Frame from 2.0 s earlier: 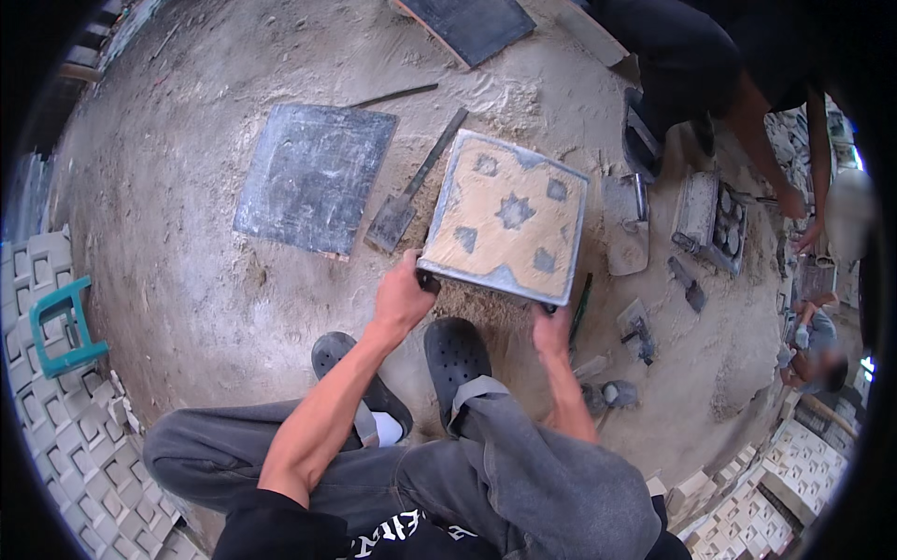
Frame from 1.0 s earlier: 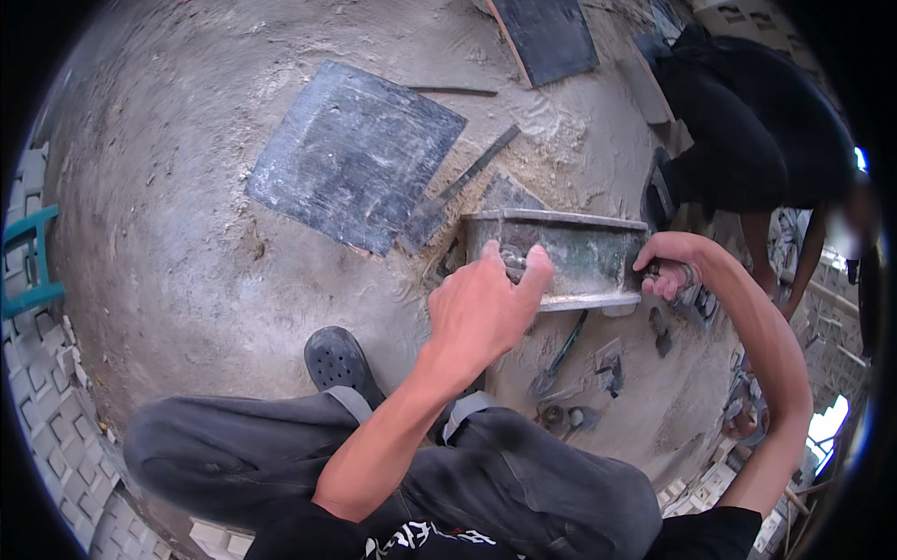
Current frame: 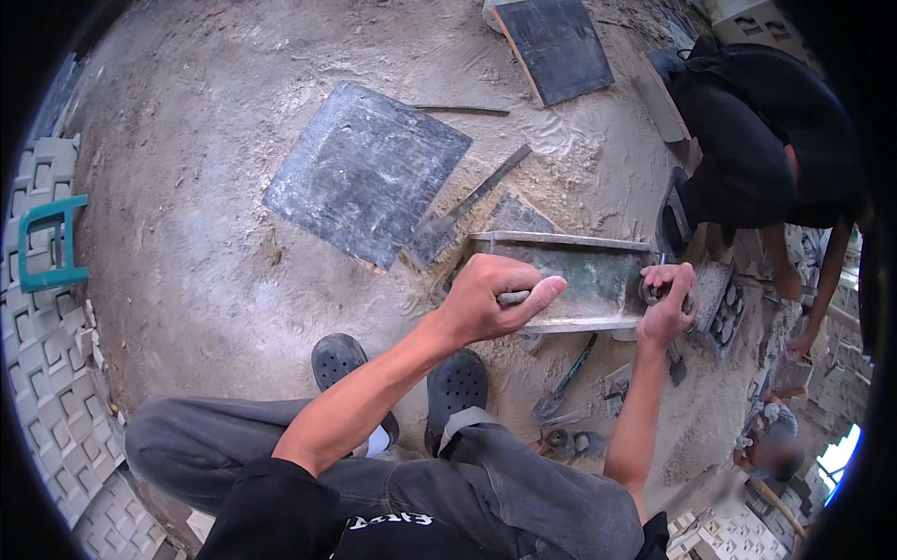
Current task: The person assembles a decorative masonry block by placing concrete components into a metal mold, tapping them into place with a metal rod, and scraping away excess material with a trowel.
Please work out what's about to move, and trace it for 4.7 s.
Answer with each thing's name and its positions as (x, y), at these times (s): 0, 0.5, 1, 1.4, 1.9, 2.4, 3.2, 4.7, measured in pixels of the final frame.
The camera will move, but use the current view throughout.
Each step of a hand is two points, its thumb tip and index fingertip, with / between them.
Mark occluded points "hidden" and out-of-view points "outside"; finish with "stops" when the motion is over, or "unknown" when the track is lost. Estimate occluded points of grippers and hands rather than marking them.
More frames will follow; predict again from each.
square patterned metal mold with loop handles: (568, 281) (563, 308) (541, 292) (548, 299) (544, 296) (544, 292) (548, 300) (497, 248)
left hand: (558, 287)/(525, 303) (566, 370)/(550, 382) (574, 397)/(547, 400) (557, 407)/(534, 394) (565, 384)/(548, 375) (571, 388)/(554, 374) (570, 392)/(555, 380) (416, 265)/(417, 305)
right hand: (689, 269)/(665, 279) (682, 262)/(670, 279) (651, 216)/(638, 234) (654, 213)/(629, 230) (640, 199)/(627, 220) (644, 193)/(633, 215) (647, 204)/(637, 218) (559, 272)/(540, 270)

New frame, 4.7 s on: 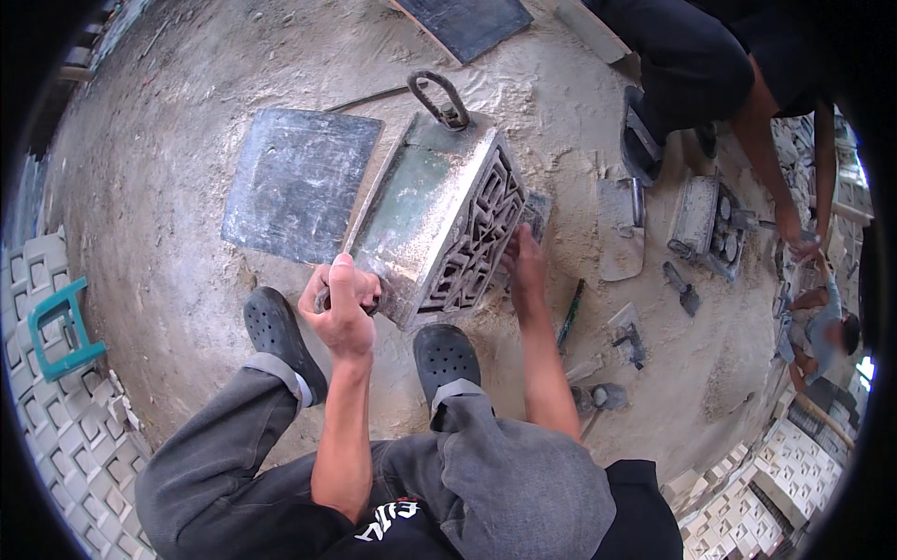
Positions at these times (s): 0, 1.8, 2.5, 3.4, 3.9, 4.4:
square patterned metal mold with loop handles: (437, 217) (249, 183) (262, 196) (284, 193) (278, 207) (277, 216)
dusty blue-grey square board: (301, 183) (301, 183) hidden hidden (318, 131) (312, 134)
left hand: (339, 256)/(349, 293) (175, 213)/(170, 240) (201, 208)/(201, 231) (247, 239)/(272, 208) (255, 264)/(288, 241) (255, 257)/(294, 234)
right hand: (523, 226)/(507, 229) (408, 112)/(421, 150) (368, 127)/(398, 159) (362, 155)/(394, 133) (366, 121)/(366, 110) (369, 122)/(357, 124)

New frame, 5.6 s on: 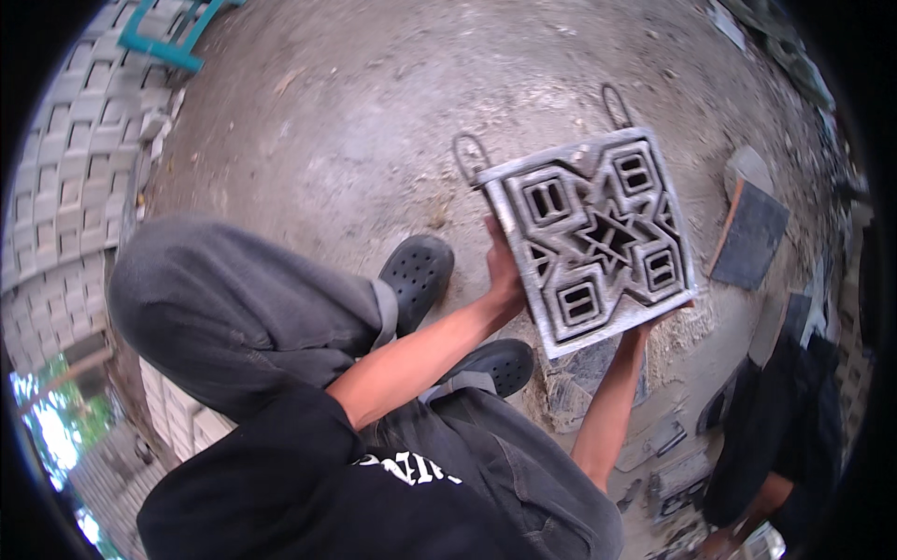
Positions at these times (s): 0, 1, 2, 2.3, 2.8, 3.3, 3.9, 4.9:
square patterned metal mold with loop handles: (591, 241) (616, 235) (585, 213) (574, 205) (583, 204) (599, 227) (604, 222) (606, 237)
left hand: (490, 224)/(538, 231) (506, 216)/(540, 240) (495, 218)/(503, 251) (409, 218)/(373, 212) (565, 129)/(551, 151) (577, 150)/(567, 173) (579, 143)/(570, 161) (562, 282)/(630, 217)
right hand: (687, 297)/(672, 269) (693, 293)/(676, 269) (683, 272)/(665, 246) (640, 295)/(645, 285) (564, 299)/(562, 289) (543, 419)/(542, 408) (546, 479)/(550, 483) (588, 295)/(591, 285)

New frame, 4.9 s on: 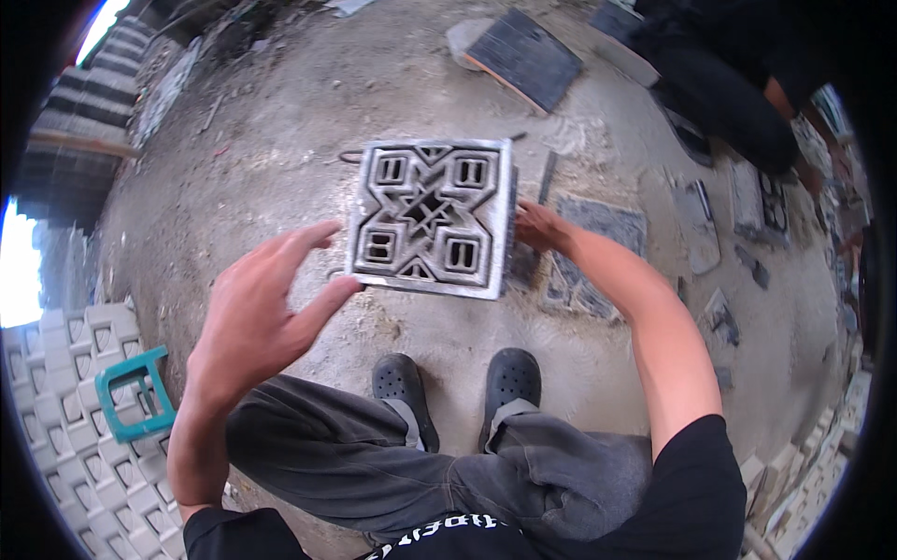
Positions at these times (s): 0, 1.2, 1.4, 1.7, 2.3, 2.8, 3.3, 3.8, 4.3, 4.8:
flat metal paddle with long handle: (540, 210) (695, 196) (561, 176) (529, 174) (506, 163) (484, 150) (480, 150) (438, 113) (440, 91) (414, 143)
left hand: (339, 287)/(328, 229) (375, 345)/(369, 301) (378, 349)/(374, 305) (378, 343)/(373, 298) (386, 348)/(381, 304) (387, 337)/(381, 302) (386, 341)/(388, 296) (389, 340)/(388, 297) (369, 373)/(353, 352) (365, 377)/(347, 359)
right hand: (518, 238)/(511, 232) (715, 95)/(718, 194) (510, 111)/(547, 180) (486, 146)/(519, 200) (462, 132)/(498, 189) (426, 110)/(461, 173) (429, 114)/(466, 173) (393, 86)/(419, 133) (395, 72)/(423, 124) (372, 128)/(405, 174)

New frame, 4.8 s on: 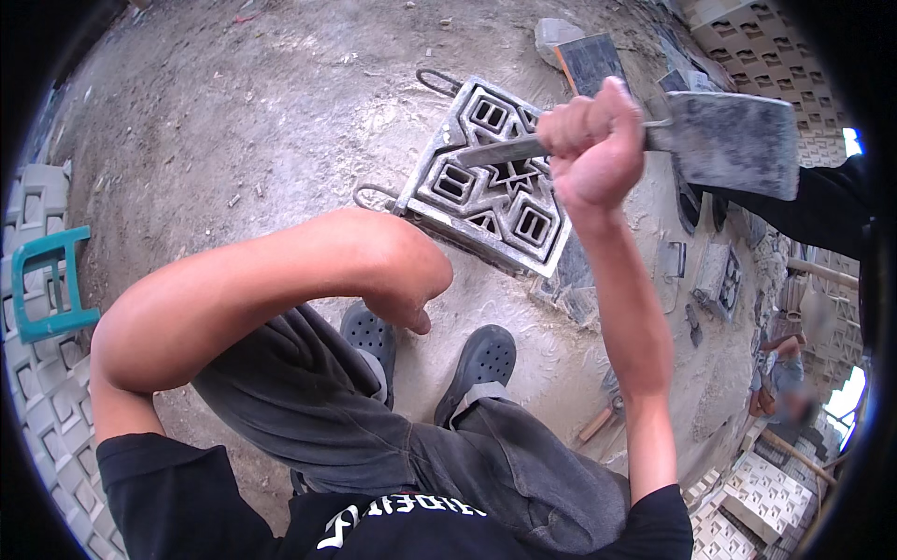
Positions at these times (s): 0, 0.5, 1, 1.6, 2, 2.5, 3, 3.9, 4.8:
flat metal paddle with long handle: (648, 136) (606, 138) (646, 128) (706, 115) (698, 115) (668, 97) (693, 130) (705, 138) (710, 164)
left hand: (421, 326)/(391, 296) (420, 318)/(391, 289) (421, 320)/(392, 290) (423, 317)/(392, 288) (432, 320)/(398, 288) (431, 319)/(398, 287) (432, 320)/(400, 288) (427, 320)/(403, 284) (423, 314)/(403, 279)
right hand: (601, 87)/(600, 144) (585, 85)/(586, 148) (612, 83)/(609, 149) (666, 58)/(655, 116) (663, 66)/(651, 118) (648, 58)/(636, 109) (671, 77)/(662, 126) (686, 90)/(684, 148) (684, 123)/(679, 187)

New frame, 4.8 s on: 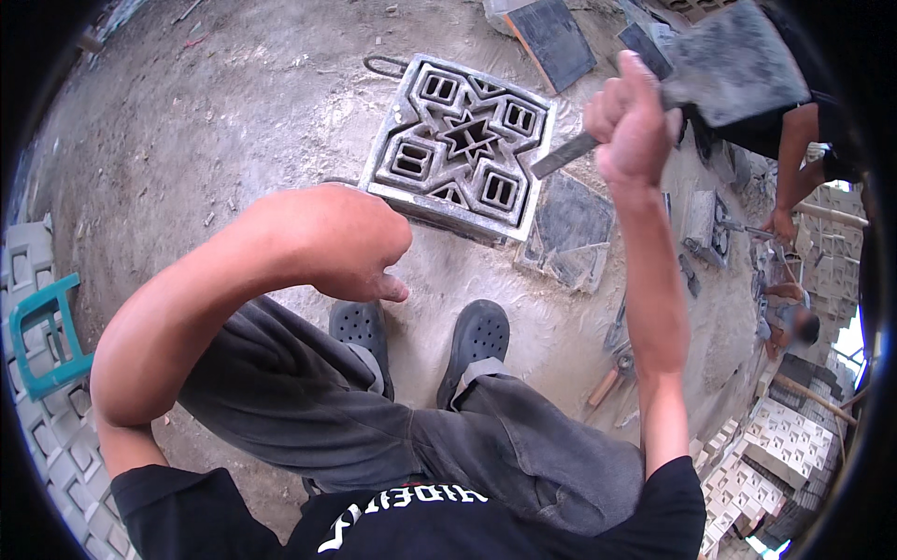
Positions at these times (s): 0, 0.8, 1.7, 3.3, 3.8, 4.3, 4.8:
flat metal paddle with long handle: (666, 95) (666, 151) (505, 37) (655, 57) (621, 36) (541, 29) (639, 262)
left hand: (391, 295)/(368, 264) (361, 253)/(356, 225) (300, 143)/(292, 110) (316, 139)/(311, 105) (346, 144)/(335, 106) (196, 208)/(199, 212) (205, 274)/(206, 297)
right hand: (629, 58)/(637, 124) (622, 106)/(625, 182) (430, 15)/(425, 76) (639, 19)/(620, 50) outside/(581, 33) (523, 7)/(491, 38) (635, 245)/(630, 257)

